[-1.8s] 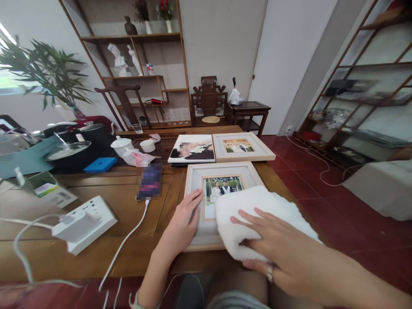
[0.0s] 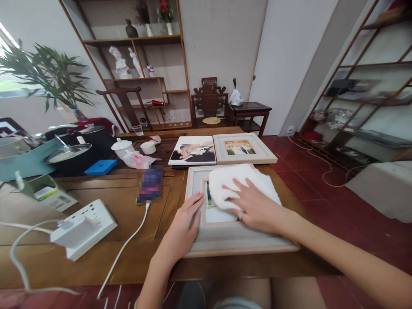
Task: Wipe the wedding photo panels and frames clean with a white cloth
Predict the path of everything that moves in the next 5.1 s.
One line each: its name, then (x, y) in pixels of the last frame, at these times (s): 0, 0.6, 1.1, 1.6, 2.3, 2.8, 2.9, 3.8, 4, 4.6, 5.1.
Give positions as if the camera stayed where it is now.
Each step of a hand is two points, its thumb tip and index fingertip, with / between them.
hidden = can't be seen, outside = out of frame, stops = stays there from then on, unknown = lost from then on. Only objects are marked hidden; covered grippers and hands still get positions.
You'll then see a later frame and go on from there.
white cloth: (241, 187) (243, 183) (244, 196) (245, 197) (249, 225) (240, 173) (233, 163) (246, 190) (235, 171) (246, 217) (263, 179)
left hand: (201, 211)/(208, 199) (201, 211)/(208, 199) (201, 211)/(208, 199) (201, 212)/(208, 199) (201, 211)/(207, 199) (200, 211)/(209, 199) (200, 211)/(209, 199) (201, 210)/(208, 198) (199, 208)/(202, 190) (203, 211)/(203, 190) (205, 213)/(209, 199)
right hand: (230, 210)/(221, 203) (241, 205)/(230, 196) (250, 222)/(224, 212) (252, 223)/(227, 211) (267, 261)/(225, 250) (245, 190)/(224, 183) (238, 181)/(221, 176) (242, 212)/(221, 199) (230, 190)/(214, 179) (248, 258)/(226, 248) (264, 182)/(259, 179)

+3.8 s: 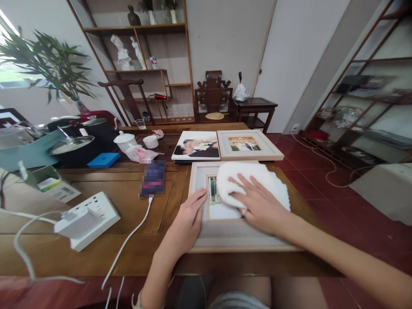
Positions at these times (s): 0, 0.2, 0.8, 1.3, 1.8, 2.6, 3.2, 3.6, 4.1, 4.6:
white cloth: (251, 187) (240, 167) (251, 215) (270, 176) (213, 169) (250, 158) (257, 216) (252, 163) (259, 215) (246, 170)
left hand: (204, 206)/(212, 194) (203, 204)/(206, 185) (207, 207)/(207, 186) (208, 209)/(213, 194) stops
right hand: (247, 209)/(225, 196) (234, 187)/(218, 175) (253, 256)/(230, 244) (271, 179)/(265, 177) (218, 180)/(203, 183) (262, 175)/(244, 171) (267, 256)/(236, 240) (250, 181)/(236, 171) (264, 253)/(238, 245) (245, 189)/(230, 178)

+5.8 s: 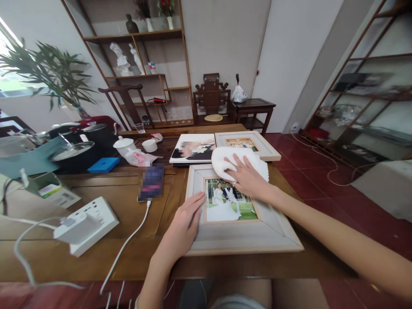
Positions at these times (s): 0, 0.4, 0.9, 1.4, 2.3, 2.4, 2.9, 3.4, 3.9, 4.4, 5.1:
white cloth: (239, 165) (248, 208) (245, 183) (242, 198) (224, 173) (221, 180) (255, 213) (269, 178) (217, 170) (258, 168) (247, 169)
left hand: (202, 209)/(208, 197) (202, 209)/(208, 197) (201, 209)/(208, 198) (199, 209)/(209, 197) (198, 205)/(197, 183) (197, 205)/(193, 181) (202, 208)/(202, 190) (205, 210)/(209, 196) stops
right hand: (234, 182)/(223, 172) (251, 239)/(229, 231) (245, 206)/(225, 194) (240, 227)/(221, 217) (217, 194)/(203, 184) (214, 205)/(201, 196) (262, 251)/(239, 247) (266, 182)/(263, 180) (224, 184)/(206, 188) (273, 180)/(260, 186) (244, 188)/(230, 182)

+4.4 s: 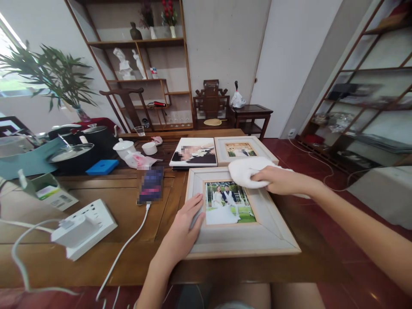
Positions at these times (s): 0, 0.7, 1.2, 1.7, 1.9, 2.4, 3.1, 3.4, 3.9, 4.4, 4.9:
white cloth: (256, 173) (246, 173) (253, 223) (241, 172) (250, 201) (246, 181) (261, 233) (248, 195) (244, 192) (246, 196) (241, 187)
right hand: (271, 184)/(258, 191) (243, 193)/(229, 186) (246, 262)/(229, 243) (230, 189)/(222, 181) (241, 229)/(226, 221) (232, 199)/(225, 189) (254, 274)/(231, 260) (240, 220)/(224, 206) (241, 218)/(224, 210) (243, 221)/(225, 210) (237, 211)/(220, 202)

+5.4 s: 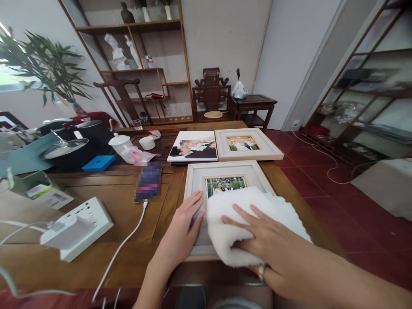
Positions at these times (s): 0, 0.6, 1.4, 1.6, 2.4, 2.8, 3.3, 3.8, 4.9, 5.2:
white cloth: (254, 223) (239, 169) (244, 189) (240, 167) (244, 216) (237, 169) (251, 244) (243, 177) (267, 199) (259, 145)
right hand: (262, 262)/(226, 249) (232, 189)/(216, 181) (239, 213)/(221, 202) (233, 187)/(218, 176) (249, 249)/(220, 237) (228, 188)/(213, 179) (268, 290)/(227, 287) (232, 194)/(217, 183) (280, 211)/(271, 213) (257, 160)/(248, 152)

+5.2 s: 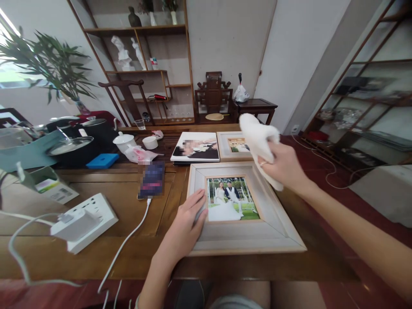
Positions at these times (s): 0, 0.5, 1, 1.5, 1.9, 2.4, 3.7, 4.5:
white cloth: (261, 147) (231, 167) (251, 162) (259, 214) (250, 185) (246, 185) (262, 225) (249, 178)
right hand: (259, 161)/(250, 153) (242, 180)/(220, 183) (257, 178)/(241, 169) (263, 246)/(239, 242) (248, 206)/(229, 193) (245, 208)/(227, 203) (268, 264)/(237, 256) (246, 200)/(228, 192)

